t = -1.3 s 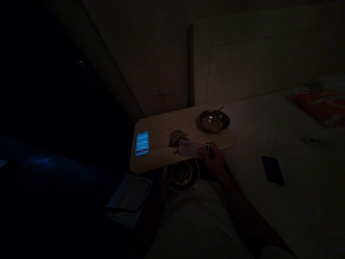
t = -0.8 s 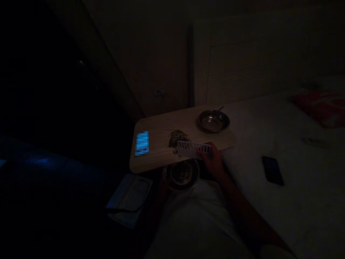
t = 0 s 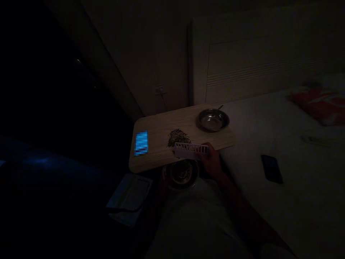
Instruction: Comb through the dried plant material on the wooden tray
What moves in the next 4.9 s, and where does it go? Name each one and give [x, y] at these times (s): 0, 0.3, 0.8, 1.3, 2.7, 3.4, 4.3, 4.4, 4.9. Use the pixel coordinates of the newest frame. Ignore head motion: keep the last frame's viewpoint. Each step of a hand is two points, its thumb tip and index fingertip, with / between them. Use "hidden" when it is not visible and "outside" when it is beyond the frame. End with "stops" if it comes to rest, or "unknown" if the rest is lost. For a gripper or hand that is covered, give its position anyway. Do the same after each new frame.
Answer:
white slotted plastic comb: [191, 151] [190, 151] [189, 152] [188, 152] [199, 145] [196, 145] [190, 150] stops
right hand: [197, 152]/[200, 150] [196, 153]/[199, 151] [194, 153]/[197, 152] [194, 154]/[197, 152] [203, 147]/[207, 147] [200, 147]/[203, 146] [196, 150]/[199, 149] stops

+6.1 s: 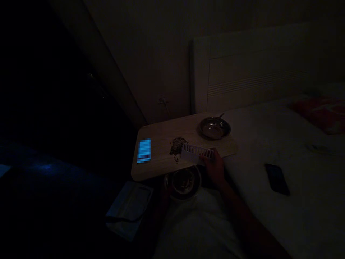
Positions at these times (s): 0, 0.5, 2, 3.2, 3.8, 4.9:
white slotted plastic comb: [197, 153] [193, 157] [194, 157] [193, 155] [190, 156] [184, 158]
right hand: [202, 156]/[206, 155] [197, 158]/[201, 156] [199, 159]/[203, 157] [198, 157]/[201, 156] [196, 158]/[197, 155] [190, 160]/[191, 158]

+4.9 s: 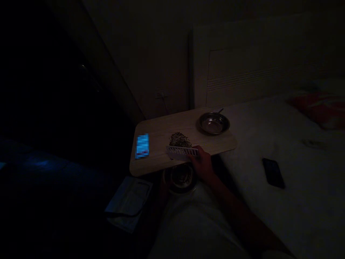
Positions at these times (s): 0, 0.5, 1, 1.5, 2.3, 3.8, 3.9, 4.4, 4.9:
white slotted plastic comb: [182, 153] [184, 152] [184, 153] [182, 154] [180, 155] [186, 156] [191, 149] [194, 147] [192, 149]
right hand: [189, 155]/[190, 153] [190, 154]/[191, 152] [190, 155]/[192, 153] [188, 155]/[191, 154] [186, 156]/[189, 154] [193, 157]/[197, 155] [197, 152]/[201, 150] [201, 150]/[202, 149] [198, 151]/[198, 150]

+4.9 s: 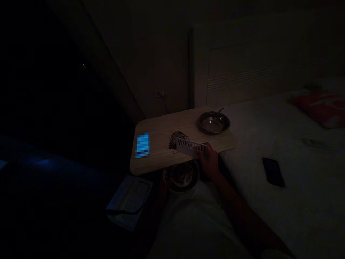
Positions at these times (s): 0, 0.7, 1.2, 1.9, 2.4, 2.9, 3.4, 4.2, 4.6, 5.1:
white slotted plastic comb: [192, 147] [187, 150] [187, 152] [188, 153] [188, 158] [191, 154] [196, 147] [197, 147] [192, 149] [191, 150]
right hand: [198, 150]/[198, 149] [196, 153]/[194, 152] [195, 154]/[194, 153] [196, 155]/[197, 155] [195, 158]/[197, 158] [197, 155]/[200, 154] [202, 151]/[205, 150] [202, 151]/[205, 152] [198, 152]/[200, 152] [197, 154]/[199, 153]

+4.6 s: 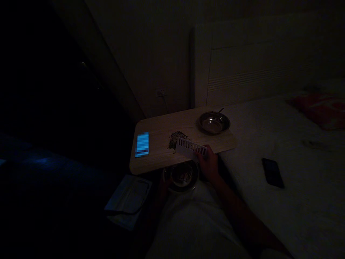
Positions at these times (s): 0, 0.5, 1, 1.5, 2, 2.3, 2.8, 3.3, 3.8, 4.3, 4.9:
white slotted plastic comb: [192, 149] [190, 151] [190, 152] [190, 151] [190, 146] [190, 146] [188, 146] [185, 148] [186, 151] [183, 150] [181, 151]
right hand: [197, 152]/[200, 152] [196, 154]/[199, 153] [197, 154]/[199, 154] [196, 154]/[198, 153] [196, 151]/[197, 150] [196, 150]/[197, 149] [195, 149]/[196, 149] [192, 151]/[192, 151] [193, 153]/[194, 152] [189, 151]/[191, 151] [187, 153]/[188, 152]

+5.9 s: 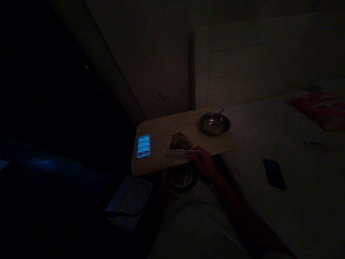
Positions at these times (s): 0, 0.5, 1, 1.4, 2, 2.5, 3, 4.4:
white slotted plastic comb: [183, 155] [182, 156] [183, 160] [190, 154] [193, 148] [189, 147] [182, 144] [185, 158]
right hand: [191, 156]/[192, 155] [190, 157]/[191, 157] [191, 157]/[191, 157] [197, 155]/[199, 155] [199, 151]/[201, 151] [195, 150]/[196, 149] [189, 147]/[189, 147] [193, 158]/[192, 159]

